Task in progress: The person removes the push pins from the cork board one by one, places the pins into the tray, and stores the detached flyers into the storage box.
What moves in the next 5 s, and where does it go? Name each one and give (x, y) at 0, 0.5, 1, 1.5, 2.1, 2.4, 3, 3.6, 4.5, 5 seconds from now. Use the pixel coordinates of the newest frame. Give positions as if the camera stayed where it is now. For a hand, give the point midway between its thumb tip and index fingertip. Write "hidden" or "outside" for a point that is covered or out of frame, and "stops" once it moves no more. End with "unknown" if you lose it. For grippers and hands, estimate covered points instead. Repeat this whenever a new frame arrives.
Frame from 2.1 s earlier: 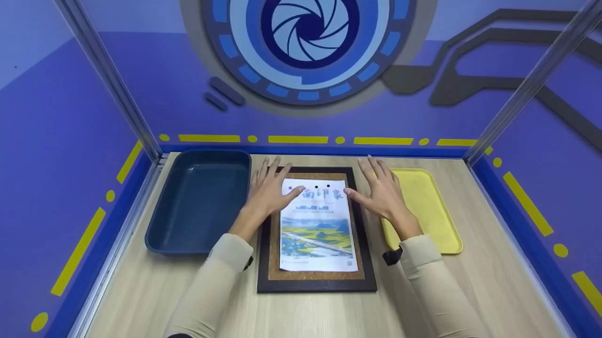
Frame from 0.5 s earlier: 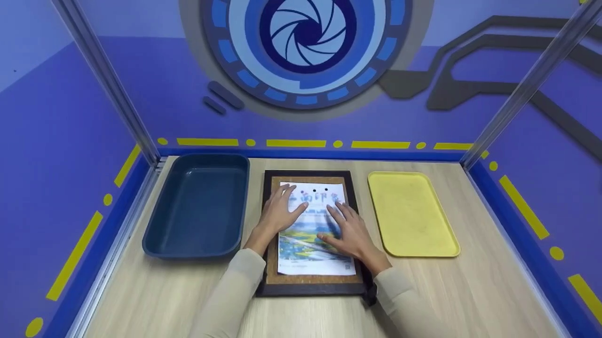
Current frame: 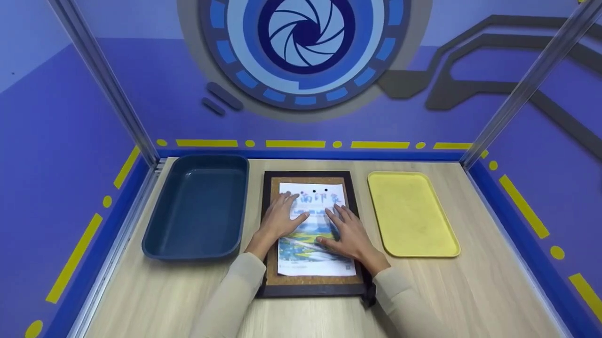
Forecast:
left hand: (306, 207) (309, 210) (312, 211) (316, 222) (318, 239) stops
right hand: (325, 226) (327, 210) (329, 196) (332, 194) stops

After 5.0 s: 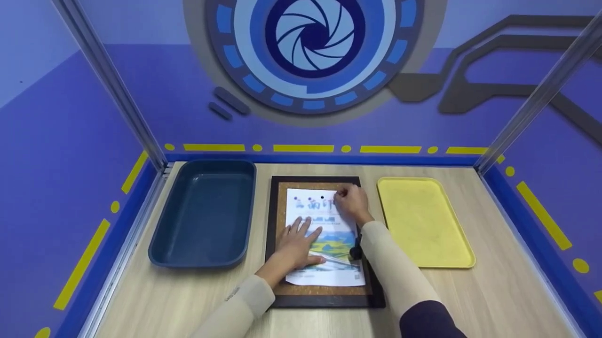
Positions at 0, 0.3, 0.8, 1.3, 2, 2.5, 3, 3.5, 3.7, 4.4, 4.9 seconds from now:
black push pin: (336, 195) (336, 195) (336, 195) (336, 198) (393, 205) (395, 211) stops
right hand: (341, 199) (341, 198) (341, 198) (342, 202) (396, 208) (398, 212) (398, 213) (398, 212) (397, 212) (374, 203) (335, 198)

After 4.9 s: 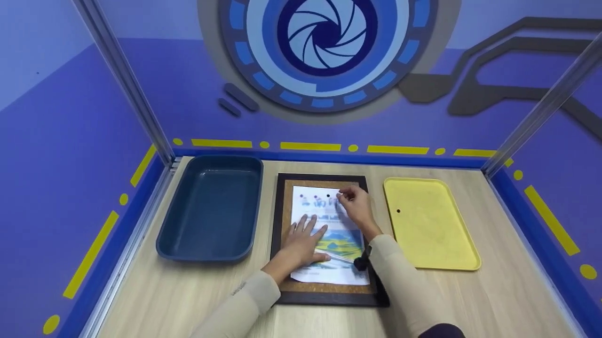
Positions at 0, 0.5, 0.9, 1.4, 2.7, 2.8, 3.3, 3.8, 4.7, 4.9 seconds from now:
black push pin: (328, 195) (328, 195) (328, 195) (329, 195) (329, 195) (329, 195) (329, 195) (329, 195) (330, 197) (342, 195)

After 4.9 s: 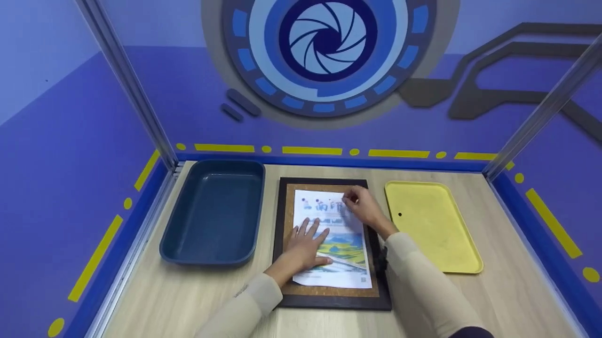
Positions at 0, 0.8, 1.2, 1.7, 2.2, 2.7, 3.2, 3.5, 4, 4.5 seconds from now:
black push pin: (343, 198) (406, 206) (405, 213) stops
right hand: (347, 202) (409, 207) (409, 213) (408, 214) (408, 215) (408, 213) (389, 199) (354, 197) (327, 205) (322, 205)

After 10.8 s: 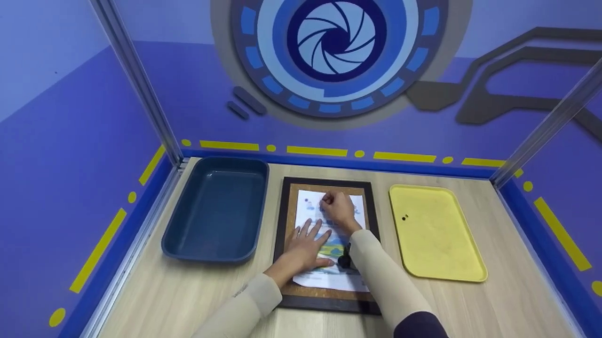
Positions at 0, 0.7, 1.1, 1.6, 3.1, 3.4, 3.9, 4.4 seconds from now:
pink push pin: (321, 201) (321, 201) (323, 201) (328, 202) (409, 220) stops
right hand: (326, 205) (327, 205) (328, 204) (332, 207) (413, 223) stops

